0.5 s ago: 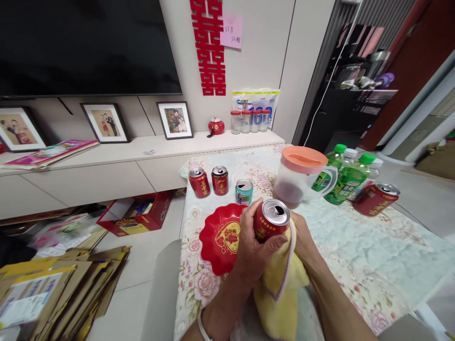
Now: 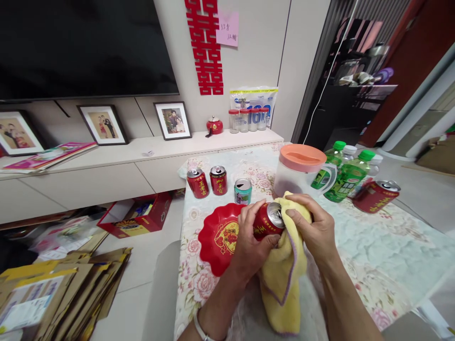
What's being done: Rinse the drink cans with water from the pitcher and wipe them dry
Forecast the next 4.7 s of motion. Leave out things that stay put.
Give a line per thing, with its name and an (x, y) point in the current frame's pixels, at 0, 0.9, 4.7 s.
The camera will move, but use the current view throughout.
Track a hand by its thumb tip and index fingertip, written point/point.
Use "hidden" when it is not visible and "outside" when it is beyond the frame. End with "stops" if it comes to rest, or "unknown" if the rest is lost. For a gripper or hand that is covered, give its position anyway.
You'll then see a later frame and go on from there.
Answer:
red drink can: (268, 221) (254, 213) (360, 197)
yellow cloth: (284, 263) (282, 267) (294, 255)
left hand: (282, 232)/(265, 202) (265, 220)/(247, 199) unknown
right hand: (286, 209)/(285, 200) (284, 222)/(282, 218) (352, 211)/(362, 212)

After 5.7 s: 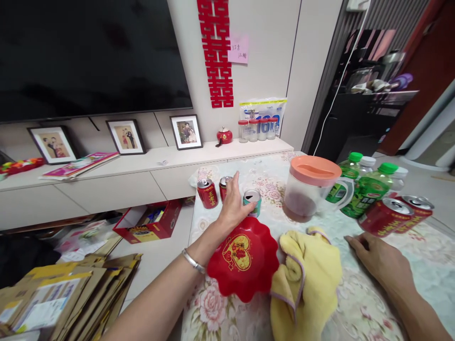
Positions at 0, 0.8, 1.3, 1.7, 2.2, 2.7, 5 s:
teal drink can: (252, 202) (245, 202) (246, 233) (246, 232) (249, 232) (248, 233) (252, 227)
left hand: (253, 202)/(239, 172) (252, 206)/(230, 179) (253, 235)/(238, 221) (255, 235)/(233, 215) (252, 237)/(239, 219) (250, 245)/(235, 216) (258, 239)/(239, 220)
right hand: (347, 237)/(356, 249) (347, 237)/(356, 249) (350, 230)/(352, 237) (308, 252)/(304, 233) (346, 221)/(344, 214) (351, 180)/(340, 191) unknown

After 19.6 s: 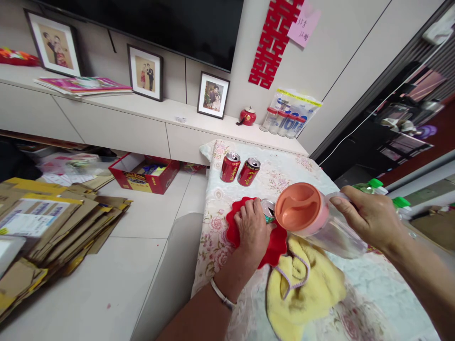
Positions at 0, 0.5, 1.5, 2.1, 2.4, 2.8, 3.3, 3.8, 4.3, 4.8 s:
clear pitcher with orange lid: (320, 220) (319, 220) (317, 218) (317, 217) (315, 217) (332, 203) stops
right hand: (332, 199)/(349, 212) (332, 200)/(350, 213) (332, 201)/(349, 215) (332, 198)/(348, 214) (336, 197)/(350, 215) (384, 191)/(387, 213) (383, 209)/(381, 228) (387, 212)/(377, 228) (385, 214)/(375, 228) (386, 214)/(373, 226)

